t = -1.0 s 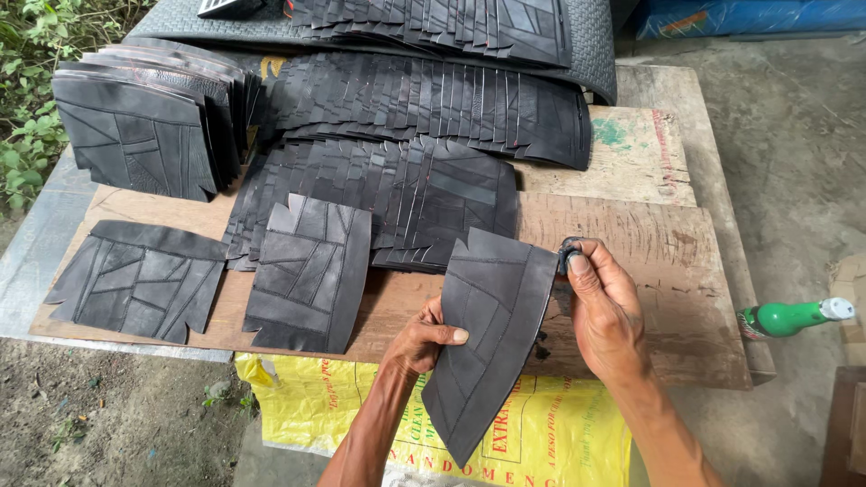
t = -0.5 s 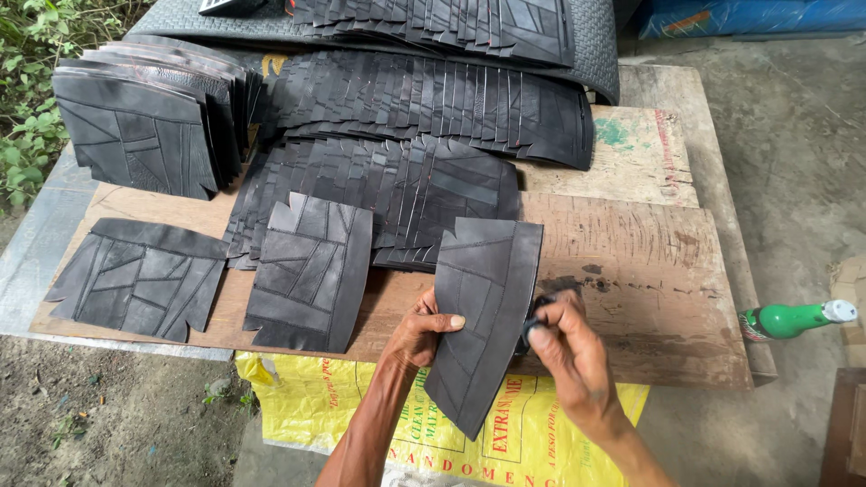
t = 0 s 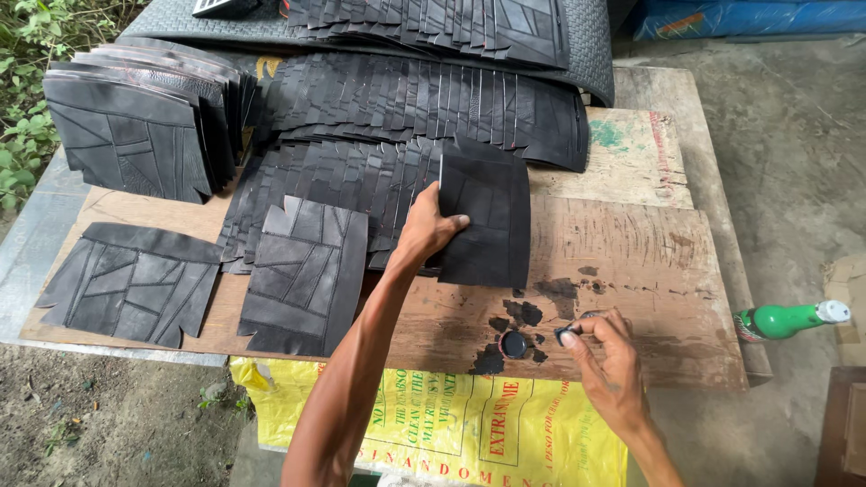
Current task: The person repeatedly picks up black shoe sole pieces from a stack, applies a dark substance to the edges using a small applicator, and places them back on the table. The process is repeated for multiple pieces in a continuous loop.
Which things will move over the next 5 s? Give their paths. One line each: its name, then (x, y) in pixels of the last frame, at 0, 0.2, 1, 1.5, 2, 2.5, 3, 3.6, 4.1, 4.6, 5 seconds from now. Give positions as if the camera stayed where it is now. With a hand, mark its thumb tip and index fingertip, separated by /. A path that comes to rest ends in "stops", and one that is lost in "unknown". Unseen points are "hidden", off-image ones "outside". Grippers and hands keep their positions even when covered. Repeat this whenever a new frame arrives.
black stitched leather piece: (484, 216) (489, 206) (441, 213) stops
black stitched leather piece: (306, 277) (306, 277) (306, 277) (309, 273) (294, 288) (433, 346) (467, 361) (469, 362) (469, 360) (469, 342) (457, 301)
small black-stained applicator: (566, 333) (559, 337) (513, 341) (519, 339) (524, 335) (541, 287) (533, 270) (537, 277) (539, 272) (530, 293) (508, 338)
left hand: (467, 219)/(454, 188) (468, 212)/(450, 186) (330, 276)/(283, 244) (296, 313)/(240, 282) (278, 298)/(276, 287) (412, 351)/(423, 312) (444, 365)/(458, 324) (442, 367)/(461, 327) (445, 364)/(462, 326) (447, 345)/(458, 311) (448, 316)/(456, 284)
right hand: (568, 336)/(571, 339) (559, 342)/(564, 339) (517, 347)/(513, 337) (521, 348)/(521, 335) (524, 341)/(526, 329) (552, 298)/(542, 287) (540, 284)/(527, 279) (544, 288)/(536, 280) (536, 290)/(530, 290) (527, 305)/(524, 309) (512, 340)/(512, 342)

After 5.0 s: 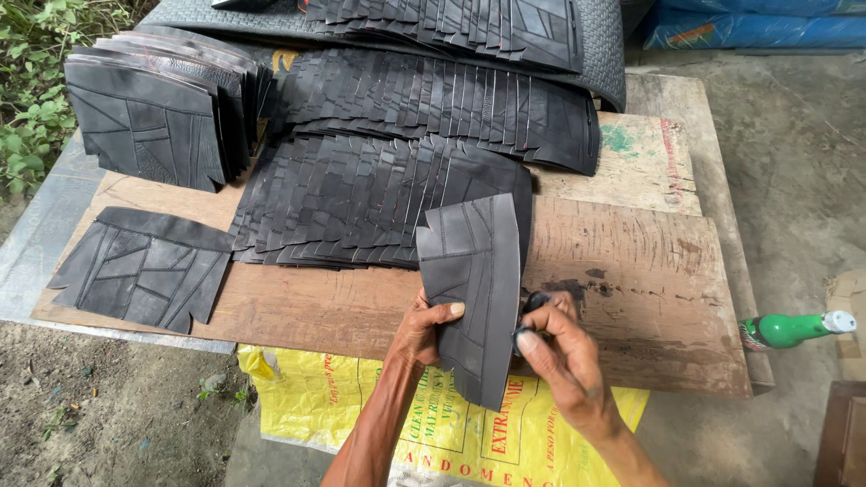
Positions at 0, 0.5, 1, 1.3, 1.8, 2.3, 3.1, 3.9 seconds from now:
black stitched leather piece: (472, 295) (489, 290) (481, 268) (484, 273) (476, 253) (478, 260) (494, 291) (482, 275)
small black-stained applicator: (524, 333) (543, 292) (531, 326) (542, 309) (552, 309) (536, 326) (551, 287) (530, 324)
left hand: (461, 311)/(470, 280) (478, 305)/(484, 274) (475, 288)/(476, 268) (473, 291)/(475, 269) (466, 275)/(464, 255) (470, 279)/(469, 261) (479, 305)/(485, 277) (474, 295)/(477, 273)
right hand: (528, 334)/(528, 337) (546, 294)/(543, 299) (533, 330)/(532, 338) (541, 314)/(542, 320) (560, 315)/(551, 311) (539, 330)/(533, 333) (553, 290)/(548, 296) (532, 328)/(535, 336)

